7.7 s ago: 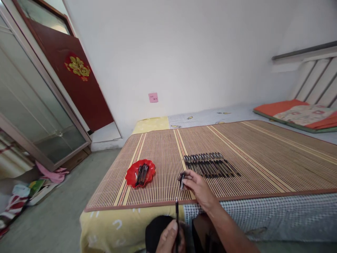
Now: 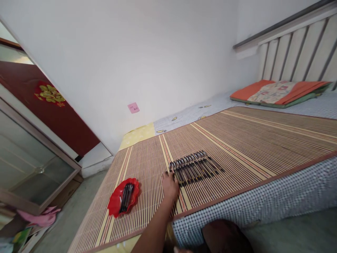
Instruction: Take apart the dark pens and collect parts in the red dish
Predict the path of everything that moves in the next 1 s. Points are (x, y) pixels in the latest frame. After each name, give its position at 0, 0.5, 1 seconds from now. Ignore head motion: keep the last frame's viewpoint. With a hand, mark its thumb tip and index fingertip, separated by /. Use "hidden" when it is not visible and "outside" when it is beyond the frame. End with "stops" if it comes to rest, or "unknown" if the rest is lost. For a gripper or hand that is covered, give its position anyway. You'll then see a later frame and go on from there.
left hand: (174, 179)/(173, 174) (165, 189)/(166, 183) (166, 190)/(164, 184)

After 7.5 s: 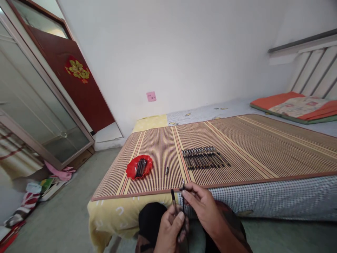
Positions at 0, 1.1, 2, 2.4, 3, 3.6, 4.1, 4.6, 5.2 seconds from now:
dark pen barrel: (175, 207) (175, 214) (189, 227) (190, 230) (191, 230) (188, 223) (186, 221) (190, 223) (191, 225)
pen refill with silver tip: (183, 196) (189, 206) (209, 194) (208, 195) (200, 198) (191, 200) hidden hidden hidden
left hand: (183, 211)/(184, 212) (188, 223)/(185, 222) (188, 221)/(198, 228) (190, 223)/(200, 229) (190, 222)/(198, 227) (187, 220)/(194, 226) (186, 217)/(193, 220) (190, 219)/(197, 225) (191, 220)/(199, 227)
right hand: (181, 191)/(181, 192) (190, 195)/(187, 197) (221, 179)/(220, 178) (219, 180)/(216, 178) (202, 188)/(200, 190) (193, 194)/(188, 192) (195, 192)/(187, 189) (194, 193)/(186, 188) (192, 196)/(187, 197)

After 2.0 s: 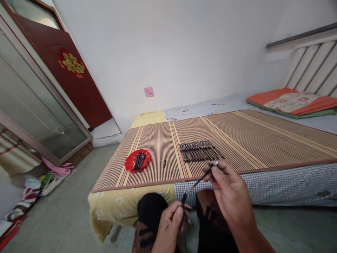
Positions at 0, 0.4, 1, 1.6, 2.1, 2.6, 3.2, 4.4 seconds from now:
pen refill with silver tip: (201, 180) (200, 181) (192, 183) (185, 186) hidden hidden hidden hidden
left hand: (182, 205)/(192, 212) (183, 207)/(193, 213) (184, 206)/(192, 211) (181, 204)/(187, 209) (180, 201)/(187, 205) (184, 203)/(190, 208) stops
right hand: (211, 166)/(211, 166) (210, 168)/(208, 167) (194, 174)/(193, 177) (187, 181)/(182, 179) (189, 179)/(182, 177) (187, 180)/(180, 177) (185, 183)/(182, 184) (192, 175)/(184, 176)

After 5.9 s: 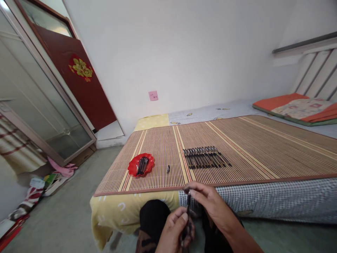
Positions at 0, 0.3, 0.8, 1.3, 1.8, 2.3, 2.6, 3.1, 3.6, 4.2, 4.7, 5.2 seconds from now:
dark pen barrel: (187, 214) (185, 210) (185, 213) (184, 213) (173, 209) (162, 210) (166, 210) (172, 212) (172, 212) (177, 219) (178, 215) (179, 215)
black pen cap: (168, 169) (168, 169) (168, 169) (168, 169) (168, 169) (169, 170) (172, 176) (174, 180) (173, 193) (177, 205) (179, 203) (180, 205)
left hand: (188, 212)/(193, 217) (185, 212)/(189, 216) (185, 213)/(191, 216) (184, 212)/(189, 217) (173, 208)/(176, 209) (161, 208)/(164, 207) (166, 208)/(168, 208) (172, 210)/(173, 211) (175, 210)/(177, 213) (177, 226)/(181, 231) (179, 219)/(182, 224) (179, 221)/(181, 227)
right hand: (189, 189)/(185, 190) (187, 184)/(184, 189) (187, 186)/(185, 192) (185, 188)/(184, 194) (178, 178)/(173, 178) (171, 173)/(167, 170) (172, 177)/(169, 175) (174, 180)/(172, 173) (173, 194)/(169, 187) (177, 209)/(173, 202) (176, 195)/(178, 202) (181, 199)/(179, 208)

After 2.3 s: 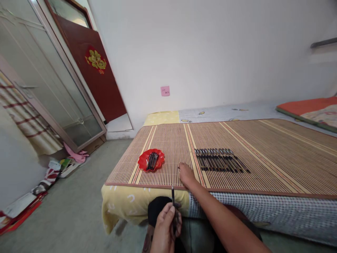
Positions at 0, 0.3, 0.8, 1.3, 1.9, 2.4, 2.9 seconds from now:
dark pen barrel: (174, 208) (178, 209) (185, 211) (186, 212) (190, 220) (192, 216) (191, 216)
black pen cap: (179, 167) (184, 175) (190, 180) (189, 193) (193, 207) stops
left hand: (174, 206)/(174, 205) (179, 207)/(179, 207) (186, 210)/(184, 210) (192, 211)/(190, 213) (191, 227)/(193, 232) (194, 220)/(195, 226) (193, 222)/(192, 228)
right hand: (181, 171)/(177, 167) (184, 176)/(180, 173) (190, 179)/(187, 172) (188, 194)/(184, 186) (192, 210)/(187, 202) (192, 196)/(192, 203) (195, 199)/(191, 208)

